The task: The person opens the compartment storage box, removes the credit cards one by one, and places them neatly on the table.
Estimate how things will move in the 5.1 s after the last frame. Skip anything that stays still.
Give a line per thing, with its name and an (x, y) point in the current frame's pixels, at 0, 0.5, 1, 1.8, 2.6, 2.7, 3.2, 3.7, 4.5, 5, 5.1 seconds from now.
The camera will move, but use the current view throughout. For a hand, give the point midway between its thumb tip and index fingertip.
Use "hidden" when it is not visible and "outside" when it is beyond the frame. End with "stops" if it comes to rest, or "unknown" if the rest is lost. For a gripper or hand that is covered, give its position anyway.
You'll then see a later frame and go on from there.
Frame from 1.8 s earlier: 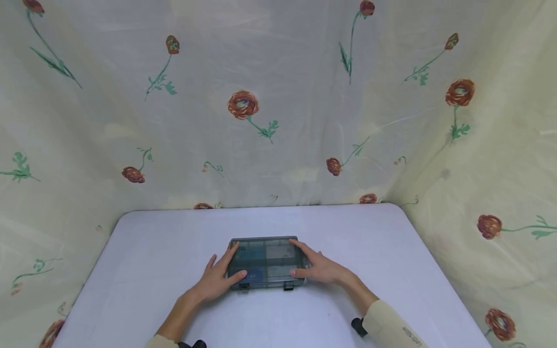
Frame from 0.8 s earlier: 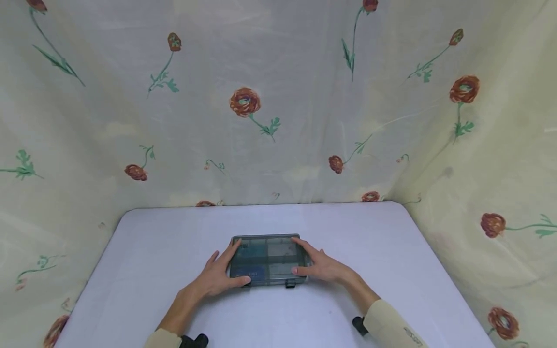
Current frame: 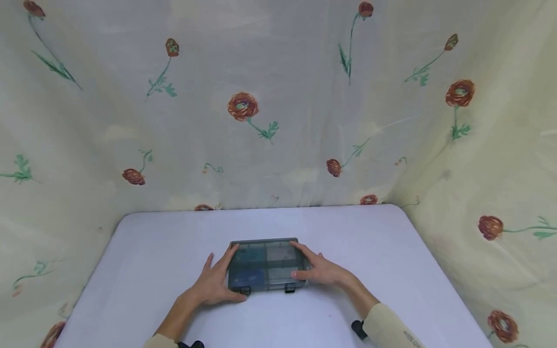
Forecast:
left hand: (254, 263) (249, 262) (246, 262) (246, 263) (246, 254) (246, 252) unknown

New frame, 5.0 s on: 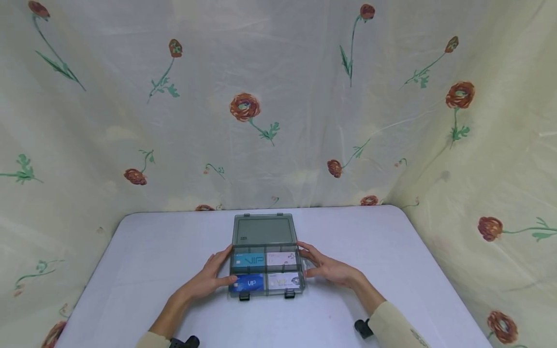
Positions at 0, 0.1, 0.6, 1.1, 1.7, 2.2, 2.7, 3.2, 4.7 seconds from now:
right hand: (307, 252) (307, 252) (306, 249) (307, 243) (302, 228) (295, 231) (289, 236) (285, 237) (276, 243)

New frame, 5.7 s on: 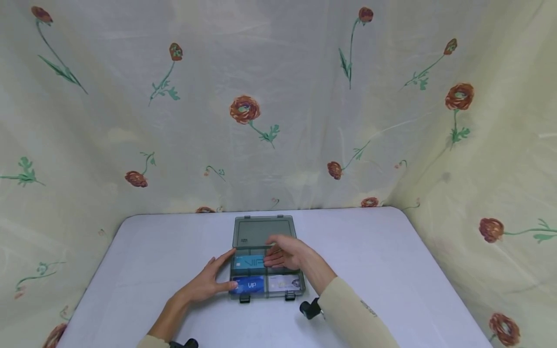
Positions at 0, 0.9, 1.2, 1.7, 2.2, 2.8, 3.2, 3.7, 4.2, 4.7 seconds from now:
teal VIP card: (250, 262) (249, 262) (249, 262) (248, 261) (249, 261) (248, 260) (248, 259) (249, 258) (251, 258) (262, 262)

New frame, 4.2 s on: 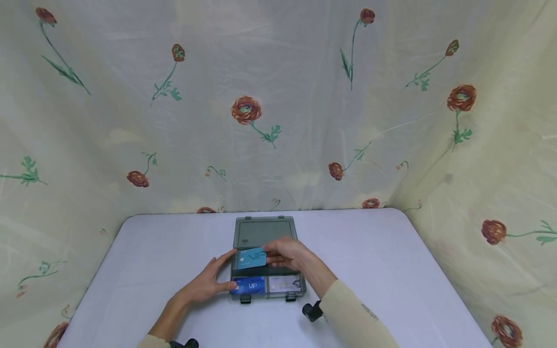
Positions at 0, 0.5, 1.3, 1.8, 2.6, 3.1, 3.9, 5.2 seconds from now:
teal VIP card: (252, 258) (263, 263) (289, 308) (295, 320) (291, 319) (290, 322) stops
right hand: (273, 245) (284, 250) (308, 287) (313, 297) (311, 297) (311, 299) (313, 297) (305, 254)

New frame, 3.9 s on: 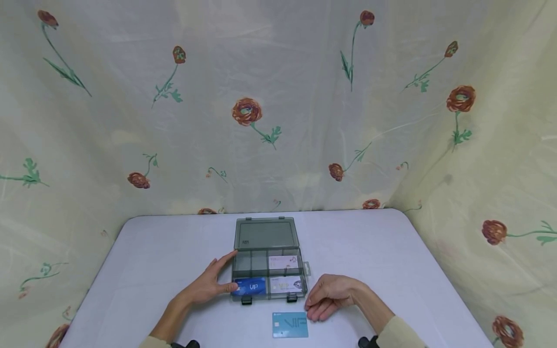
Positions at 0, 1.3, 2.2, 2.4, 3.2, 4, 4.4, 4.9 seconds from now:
right hand: (314, 297) (306, 255) stops

